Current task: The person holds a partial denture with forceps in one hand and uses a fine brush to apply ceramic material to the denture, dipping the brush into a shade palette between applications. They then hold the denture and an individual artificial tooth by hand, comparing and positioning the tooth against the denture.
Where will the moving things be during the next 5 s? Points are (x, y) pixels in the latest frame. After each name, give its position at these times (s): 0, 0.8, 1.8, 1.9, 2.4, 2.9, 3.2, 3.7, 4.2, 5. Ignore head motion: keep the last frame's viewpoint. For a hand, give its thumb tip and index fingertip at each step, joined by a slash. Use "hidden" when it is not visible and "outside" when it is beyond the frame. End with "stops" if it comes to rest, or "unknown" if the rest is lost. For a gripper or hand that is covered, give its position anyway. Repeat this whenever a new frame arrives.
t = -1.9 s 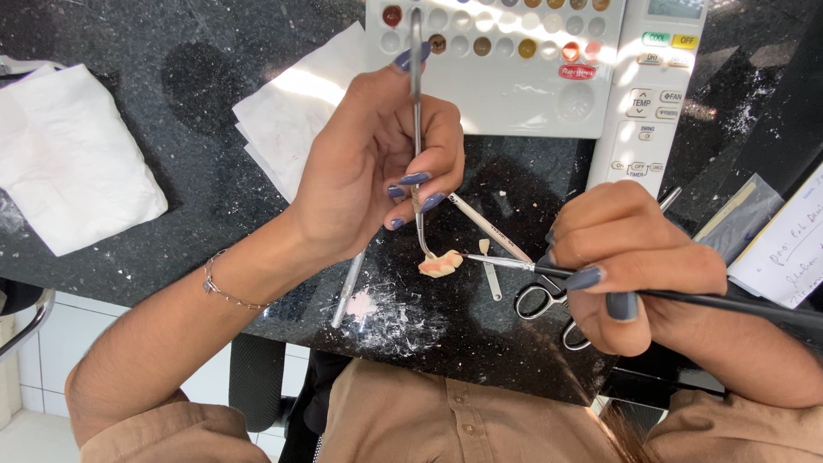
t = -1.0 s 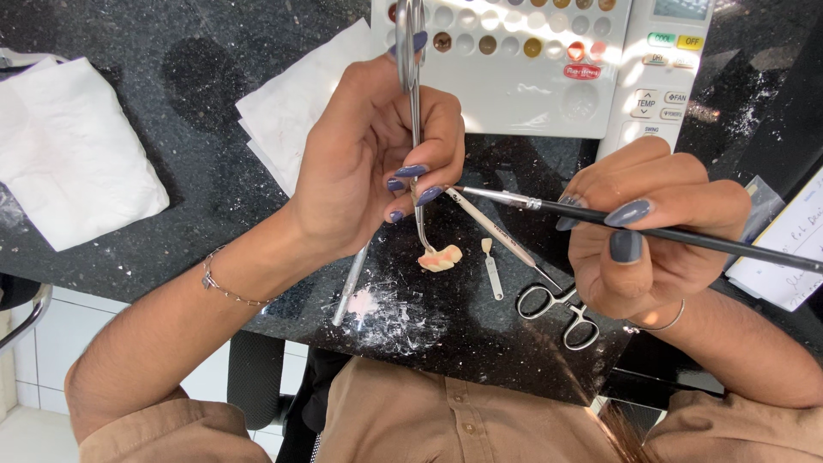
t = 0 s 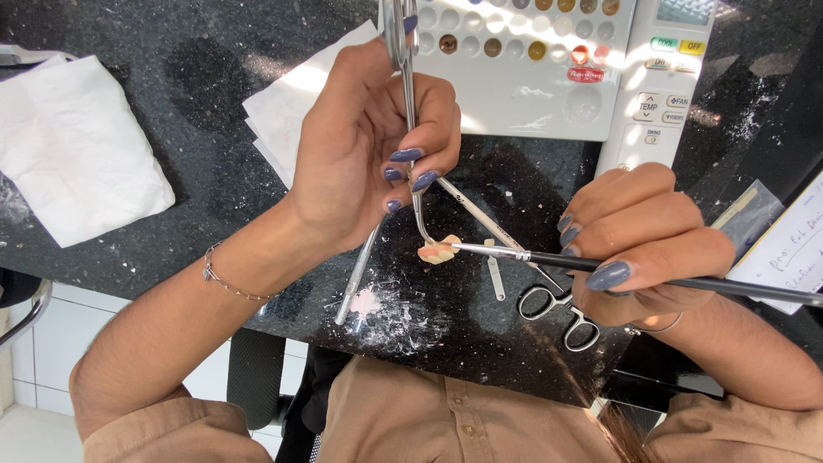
fine black-handled brush: (643, 277) (644, 265) (650, 250) (650, 248) (647, 247) (646, 243) (645, 242) (645, 240) (644, 239) (651, 237)
right hand: (593, 295)/(617, 261) (608, 280)/(606, 254) (633, 269)/(619, 243) (634, 268)/(620, 240) (629, 264)/(618, 232) (623, 257)/(616, 232) (618, 254)/(611, 232) (614, 248)/(610, 229) (617, 250)/(610, 230) (622, 247)/(615, 227)

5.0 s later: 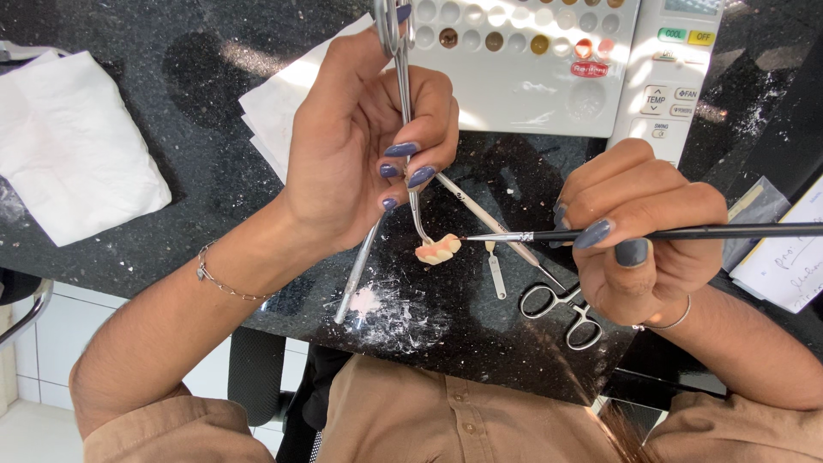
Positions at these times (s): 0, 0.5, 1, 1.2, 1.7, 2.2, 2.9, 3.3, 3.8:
curved steel forceps: (405, 112) (421, 120) (425, 122) (426, 122) (425, 121) (417, 116) stops
pink and ivory partial denture: (437, 250) (446, 258) (448, 261) (449, 261) (450, 261) (446, 256) (445, 257) (444, 249) (443, 250)
fine black-handled brush: (656, 234) (792, 85) (788, 62) (789, 58) (794, 107) (801, 96) (797, 82) (668, 215) (661, 231)
left hand: (366, 23)/(382, 149) (383, 44)/(397, 166) (397, 41)/(399, 175) (396, 41)/(399, 173) (389, 35)/(402, 168) (382, 29)/(393, 157) (382, 30)/(393, 158) (375, 27)/(390, 150) (383, 23)/(394, 151)
right hand: (627, 245)/(619, 224) (781, 156)/(754, 129) (750, 67)/(722, 66) (739, 76)/(716, 63) (798, 137)/(767, 110) (779, 83)/(743, 80) (761, 96)/(728, 82) (638, 218)/(633, 176) (622, 222)/(622, 194)

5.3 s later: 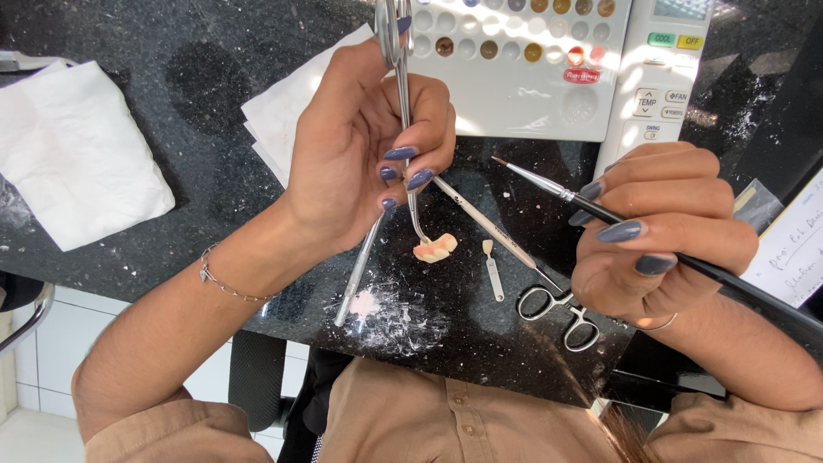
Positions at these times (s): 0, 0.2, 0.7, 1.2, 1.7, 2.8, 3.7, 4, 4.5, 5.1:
fine black-handled brush: (665, 251) (666, 255) (680, 261) (681, 263) (683, 263) (682, 275) (687, 275) stops
left hand: (370, 29)/(381, 155) (370, 31)/(381, 155) (373, 32)/(379, 157) (374, 34)/(383, 156) (375, 32)/(381, 157) (379, 35)/(387, 154) stops
right hand: (646, 262)/(641, 226) (649, 269)/(646, 233) (671, 282)/(660, 244) (676, 284)/(661, 245) (676, 288)/(662, 245) (685, 299)/(656, 246) (684, 297)/(656, 244) (684, 296)/(656, 243) (686, 297)/(658, 244) (691, 304)/(660, 253)

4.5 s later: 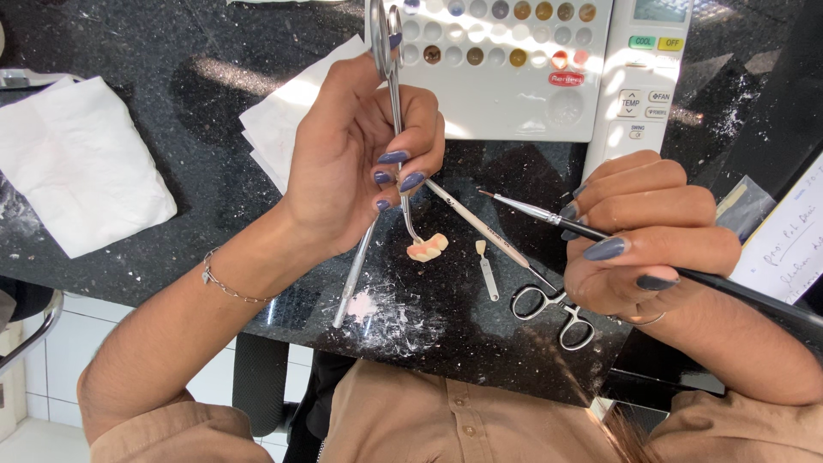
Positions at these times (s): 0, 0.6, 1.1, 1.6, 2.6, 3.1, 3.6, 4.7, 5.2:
fine black-handled brush: (658, 264) (659, 264) (638, 299) (632, 303) (633, 293) (632, 296) (635, 291) (635, 272) (640, 277)
right hand: (656, 285)/(632, 237) (660, 292)/(633, 246) (602, 316)/(569, 276) (569, 319)/(542, 280) (569, 307)/(540, 271) (572, 309)/(543, 273) (565, 298)/(553, 271) (612, 288)/(593, 244) (643, 298)/(608, 252)

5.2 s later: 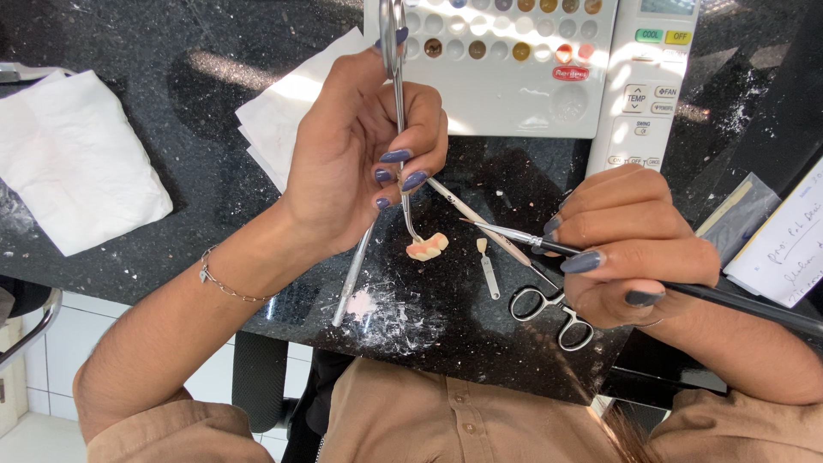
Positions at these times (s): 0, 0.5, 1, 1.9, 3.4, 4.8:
pink and ivory partial denture: (427, 247) (427, 248) (427, 246) (427, 247) (429, 253) (441, 257)
fine black-handled brush: (646, 278) (647, 274) (653, 274) (653, 274) (614, 311) (665, 297)
right hand: (648, 300)/(613, 252) (659, 304)/(626, 254) (668, 303)/(629, 251) (671, 302)/(633, 251) (555, 305)/(568, 278) (656, 324)/(612, 266)

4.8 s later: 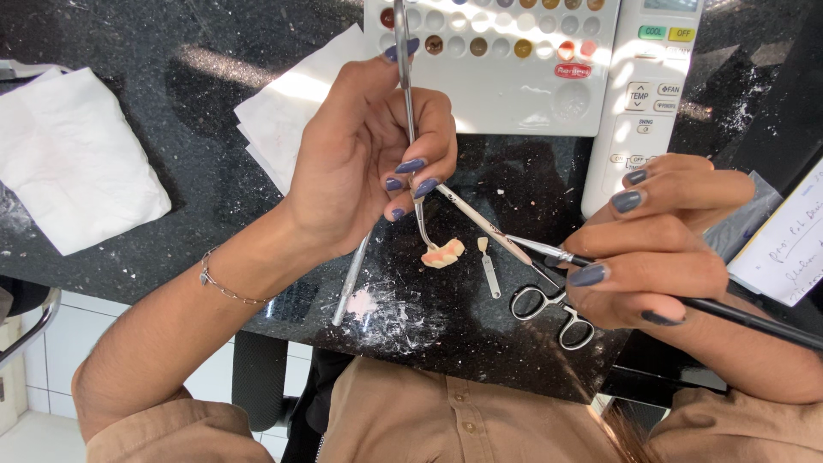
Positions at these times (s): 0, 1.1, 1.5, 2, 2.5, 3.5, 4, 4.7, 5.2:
curved steel forceps: (410, 125) (409, 128) (403, 139) (407, 161) (407, 160) (405, 159) stops
pink and ivory partial denture: (442, 255) (444, 258) (444, 268) stops
fine black-handled brush: (669, 296) (648, 300) (661, 304) (646, 343) (647, 337) (745, 26) (673, 298) (641, 332) (640, 328)
left hand: (377, 48)/(395, 165) (373, 50)/(388, 170) (370, 67)/(384, 194) (341, 85)/(383, 225) (337, 86)/(383, 221) (345, 89)/(378, 223) (311, 104)/(383, 221) (323, 85)/(385, 218) (327, 82)/(383, 217)
right hand: (659, 322)/(615, 264) (584, 312)/(563, 272) (641, 339)/(588, 283) (610, 370)/(560, 312) (603, 360)/(560, 308) (694, 61)/(667, 72) (658, 301)/(609, 269) (580, 339)/(547, 306) (570, 337)/(546, 304)

